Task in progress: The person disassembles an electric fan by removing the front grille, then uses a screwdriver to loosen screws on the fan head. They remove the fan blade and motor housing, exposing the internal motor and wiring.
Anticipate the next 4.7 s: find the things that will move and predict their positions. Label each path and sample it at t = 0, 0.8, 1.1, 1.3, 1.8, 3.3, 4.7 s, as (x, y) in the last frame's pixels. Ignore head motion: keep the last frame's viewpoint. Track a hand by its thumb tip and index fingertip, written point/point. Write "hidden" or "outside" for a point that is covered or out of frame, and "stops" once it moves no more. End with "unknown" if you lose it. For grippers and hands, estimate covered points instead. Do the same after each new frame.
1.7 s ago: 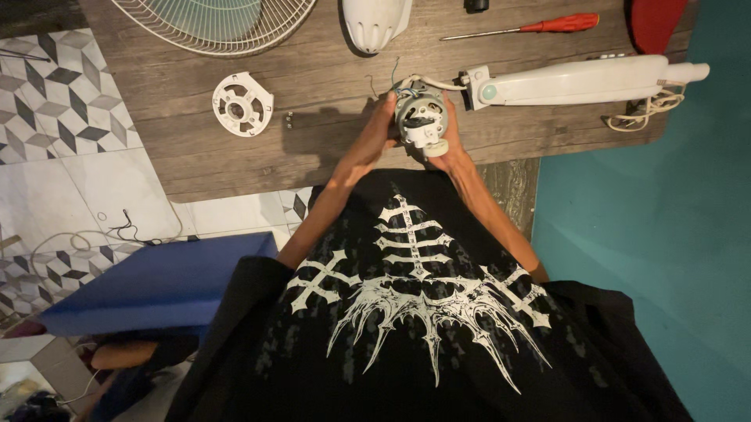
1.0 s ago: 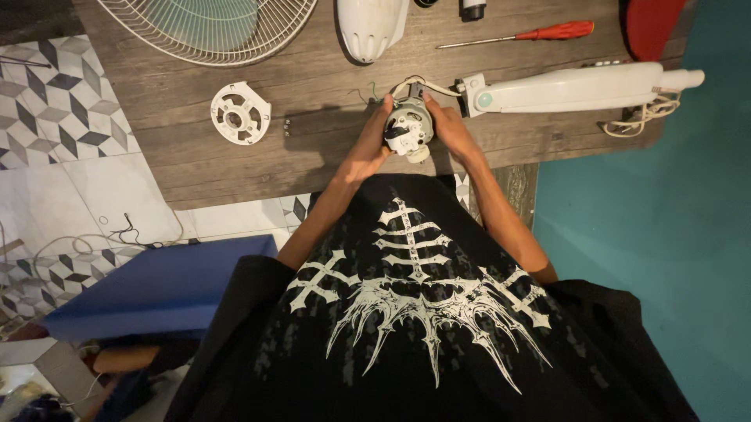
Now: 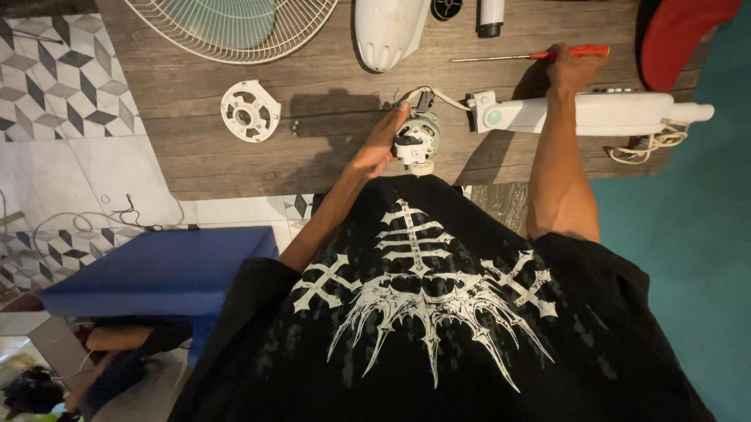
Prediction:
metal fan motor with white gearbox: (417, 137) (417, 125) (420, 120) (421, 119) (421, 116) stops
red-handled screwdriver: (537, 55) (545, 112) (546, 123) (541, 122) (535, 122) (510, 128) (530, 127)
left hand: (403, 105)/(419, 113) (402, 88)/(425, 103) (405, 86)/(425, 98) (405, 85)/(423, 95) (403, 83)/(421, 93) (403, 82)/(421, 96) (424, 109)/(409, 82)
right hand: (562, 37)/(590, 43) (559, 105)/(595, 94) (554, 114)/(586, 107) (549, 113)/(583, 103) (539, 109)/(572, 99) (502, 114)/(531, 99) (516, 111)/(560, 92)

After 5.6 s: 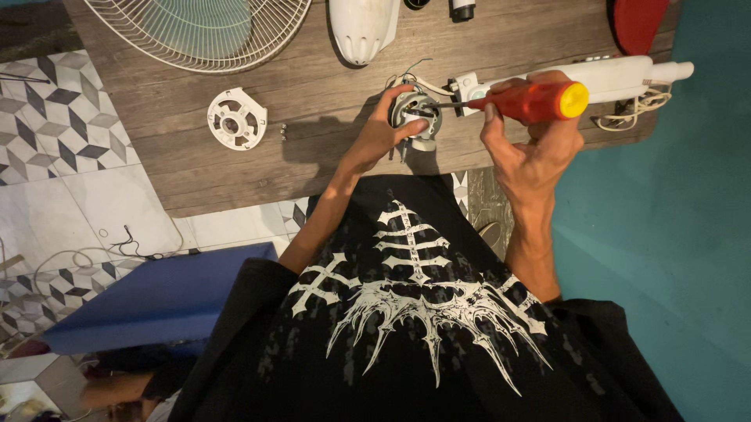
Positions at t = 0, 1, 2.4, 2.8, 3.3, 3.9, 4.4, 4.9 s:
red-handled screwdriver: (493, 103) (469, 93) (470, 134) (479, 113) (481, 93) (473, 101) (470, 113) (466, 109)
left hand: (426, 126)/(414, 89) (419, 113)/(405, 84) (430, 142)/(429, 103) (429, 132)/(427, 96) (424, 123)/(422, 88) stops
right hand: (492, 106)/(532, 77) (465, 107)/(512, 63) (466, 132)/(488, 129) (463, 137)/(508, 89) (504, 100)/(520, 55) (486, 115)/(508, 78) (489, 134)/(496, 93) (486, 132)/(484, 100)

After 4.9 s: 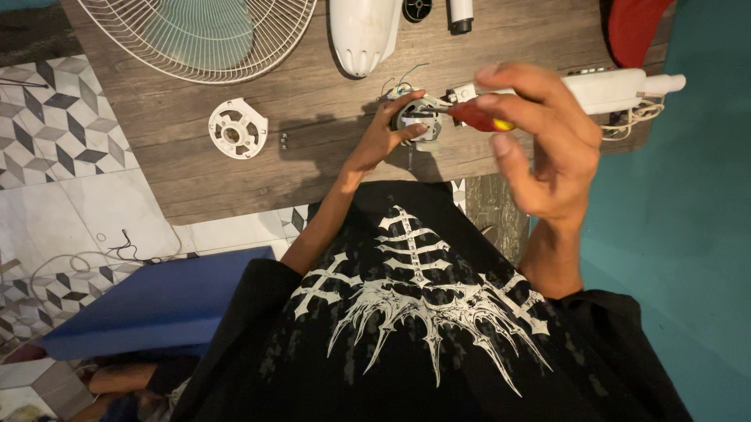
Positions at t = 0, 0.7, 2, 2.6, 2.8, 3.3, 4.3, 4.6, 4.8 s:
red-handled screwdriver: (467, 113) (465, 93) (459, 101) (445, 116) (452, 103) stops
left hand: (424, 132)/(421, 96) (423, 121)/(419, 87) (416, 120)/(409, 86) (413, 121)/(409, 89) stops
right hand: (486, 135)/(484, 104) (475, 101)/(493, 59) (476, 110)/(480, 69) (457, 130)/(461, 86) (467, 118)/(469, 80) (468, 112)/(463, 66) (465, 111)/(464, 67) (443, 109)/(454, 64) (471, 109)/(471, 72)

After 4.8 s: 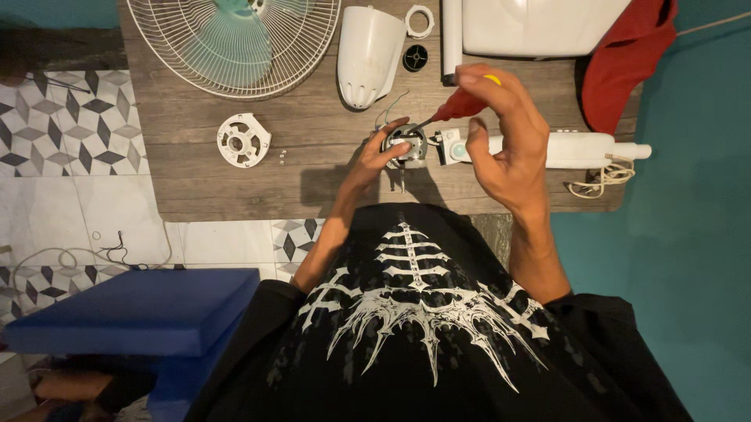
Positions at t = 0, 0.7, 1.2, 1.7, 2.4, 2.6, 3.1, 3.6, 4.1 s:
red-handled screwdriver: (448, 111) (455, 115) (454, 115) (469, 113) (493, 75) (498, 84) (509, 84) (509, 79) (519, 79)
right hand: (467, 120)/(471, 83) (472, 118)/(483, 74) (479, 115)/(485, 76) (503, 114)/(521, 70) (529, 63)/(561, 29) (537, 74)/(569, 48) (548, 79)/(579, 54) (548, 72)/(579, 47) (563, 73)/(604, 46)

